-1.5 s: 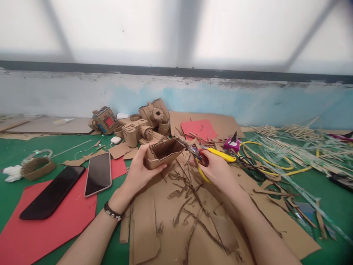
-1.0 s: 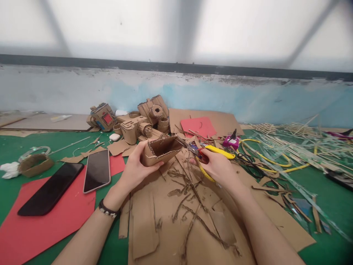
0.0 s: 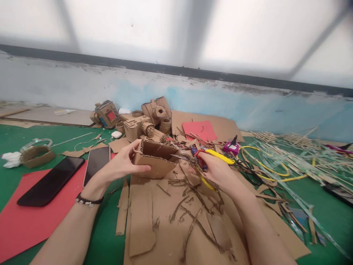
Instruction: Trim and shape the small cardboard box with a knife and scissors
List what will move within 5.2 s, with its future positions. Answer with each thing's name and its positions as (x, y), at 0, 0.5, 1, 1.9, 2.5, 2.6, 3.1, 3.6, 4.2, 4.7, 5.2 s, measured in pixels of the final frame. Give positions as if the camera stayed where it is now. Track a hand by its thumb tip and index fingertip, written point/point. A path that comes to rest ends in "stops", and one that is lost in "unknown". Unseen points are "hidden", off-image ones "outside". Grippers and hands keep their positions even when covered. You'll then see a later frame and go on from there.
small open cardboard box: (156, 160) (153, 165) (152, 167) (141, 159) (156, 157) (153, 160) (152, 161) (149, 164) (148, 165) (150, 166) (153, 168)
scissors with red and yellow handles: (196, 163) (195, 164) (191, 164) (195, 159) (200, 157) (200, 160) (193, 165) (191, 166) (187, 167) stops
left hand: (153, 165)/(153, 147) (148, 170)/(151, 147) (148, 170)/(153, 145) (128, 139)/(137, 141) (146, 148)/(147, 137) (140, 145)/(144, 135) (143, 149)/(144, 136) (143, 148)/(146, 140) (145, 151)/(146, 137) (146, 151)/(148, 136) (148, 152)/(150, 138)
right hand: (191, 165)/(198, 164) (191, 166)/(196, 164) (187, 166)/(197, 167) (192, 159)/(197, 161) (189, 162)/(199, 161) (186, 168)/(197, 166) (184, 168)/(198, 173) (184, 168)/(196, 173) (179, 170)/(190, 174) (178, 169)/(188, 173) (177, 167)/(189, 175)

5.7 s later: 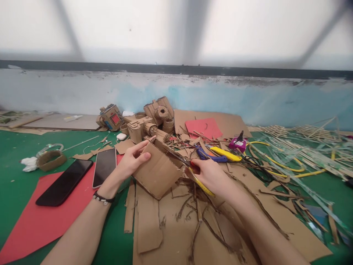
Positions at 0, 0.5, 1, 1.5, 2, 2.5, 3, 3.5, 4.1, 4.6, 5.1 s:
small open cardboard box: (158, 170) (154, 171) (154, 172) (157, 175) (159, 175) (156, 177) (159, 183) (158, 180) (159, 179) (160, 186) (135, 152)
scissors with red and yellow handles: (190, 166) (190, 166) (188, 167) (190, 167) (190, 166) (188, 167) (192, 170) (192, 168) (190, 169) (200, 174) (226, 178)
left hand: (153, 153)/(154, 141) (149, 150)/(152, 143) (150, 152)/(151, 143) (154, 155)/(156, 144) (154, 156)/(158, 143) (149, 155)/(154, 146) (155, 159)/(157, 150) (151, 157)/(157, 149) (153, 157)/(158, 146) (157, 161)/(163, 150) (108, 133)/(125, 128)
right hand: (190, 171)/(194, 175) (190, 175)/(189, 172) (190, 175)/(191, 176) (191, 176)/(195, 177) (189, 174)/(191, 174) (190, 175)/(192, 179) (194, 178)/(199, 183) (194, 177)/(197, 180) (191, 178)/(194, 182) (203, 181)/(212, 188) (228, 184)/(228, 186)

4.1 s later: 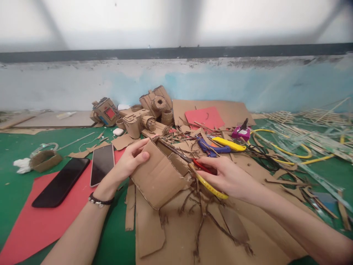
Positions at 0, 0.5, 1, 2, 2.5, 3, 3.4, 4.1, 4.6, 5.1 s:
small open cardboard box: (159, 174) (160, 182) (131, 148) (169, 137) (170, 138) (170, 142) (168, 143) (151, 139) (151, 138) (161, 137)
scissors with red and yellow handles: (192, 162) (202, 167) (230, 169) (192, 137) (193, 141) (195, 140) (199, 135) (186, 146) (187, 146) (190, 144)
left hand: (150, 153)/(156, 140) (155, 156)/(161, 144) (97, 129)/(118, 122) (170, 137)/(160, 129) (177, 145)/(162, 128) (176, 151)/(166, 128) (165, 139)/(161, 139) (149, 129)/(143, 137) (154, 129)/(146, 140) (163, 137)/(164, 140)
right hand: (193, 171)/(197, 176) (206, 175)/(215, 180) (233, 176)/(232, 177) (182, 141)/(184, 140) (184, 143)/(185, 144) (187, 142)/(185, 142) (191, 138)/(189, 138) (183, 153)/(189, 151) (186, 154)/(191, 151) (188, 151)/(195, 152)

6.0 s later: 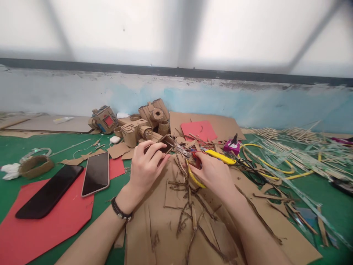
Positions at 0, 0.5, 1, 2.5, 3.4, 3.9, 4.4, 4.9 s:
small open cardboard box: (161, 148) (163, 145) (164, 147) (153, 162) (155, 164) (155, 165) (153, 156) (160, 156)
scissors with red and yellow handles: (188, 155) (190, 155) (190, 153) (196, 155) (193, 155) (196, 156) (204, 157) (199, 156)
left hand: (165, 152)/(164, 157) (163, 150)/(162, 155) (164, 150)/(161, 155) (154, 165)/(152, 147) (154, 169)/(155, 150) (155, 170)/(156, 151) (154, 152)/(146, 139) (163, 160)/(155, 144)
right hand: (187, 162)/(193, 163) (191, 163)/(197, 163) (192, 161)/(197, 158) (193, 160)/(202, 161) (189, 161)/(197, 158) (191, 159)/(199, 159) (198, 161)/(210, 166) (193, 157)/(205, 163)

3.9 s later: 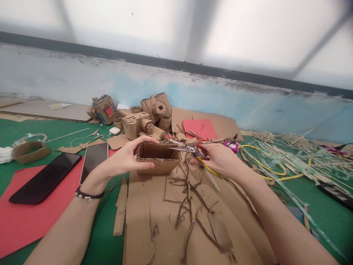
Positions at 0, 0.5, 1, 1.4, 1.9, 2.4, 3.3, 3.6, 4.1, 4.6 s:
small open cardboard box: (157, 158) (155, 149) (163, 150) (152, 142) (159, 157) stops
scissors with red and yellow handles: (197, 152) (204, 154) (200, 152) (205, 156) (204, 156) (199, 156) (196, 153) (196, 152) (192, 150) (189, 149)
left hand: (158, 163)/(159, 144) (157, 145)/(148, 132) (165, 154)/(158, 137) (152, 142)/(144, 125) (158, 156)/(157, 136) stops
right hand: (192, 155)/(199, 156) (199, 157)/(210, 163) (194, 154)/(205, 159) (197, 161)/(210, 164) (197, 161)/(202, 161) (192, 163)/(201, 163) (190, 157)/(200, 155) (193, 154)/(203, 156) (187, 153)/(200, 152) (185, 153)/(194, 150)

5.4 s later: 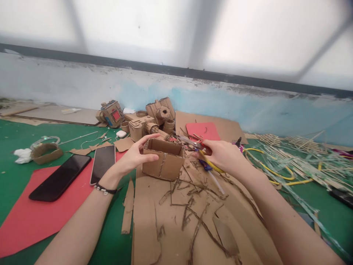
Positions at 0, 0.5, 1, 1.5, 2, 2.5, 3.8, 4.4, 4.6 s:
small open cardboard box: (163, 160) (160, 155) (167, 146) (151, 140) (152, 140) (153, 144) (161, 142) (165, 150) (166, 154)
scissors with red and yellow handles: (199, 150) (202, 152) (189, 157) (192, 158) (200, 152) (181, 151) (193, 177) stops
flat oblong cardboard piece: (146, 227) (146, 227) (146, 227) (146, 227) (146, 227) (146, 227) (147, 227) (168, 147) (168, 149)
left hand: (162, 155)/(161, 136) (152, 138)/(153, 131) (170, 153)/(159, 139) (141, 131)/(139, 133) (148, 135)/(140, 132) (150, 138)/(142, 136) (161, 147)/(152, 136) (162, 158)/(156, 134) (169, 162)/(160, 136)
right hand: (193, 152)/(203, 153) (189, 154)/(193, 153) (183, 162)/(194, 166) (188, 164)/(194, 164) (192, 157)/(196, 160) (189, 161)/(185, 154) outside/(139, 239) (182, 136)/(178, 132) (185, 141)/(178, 135)

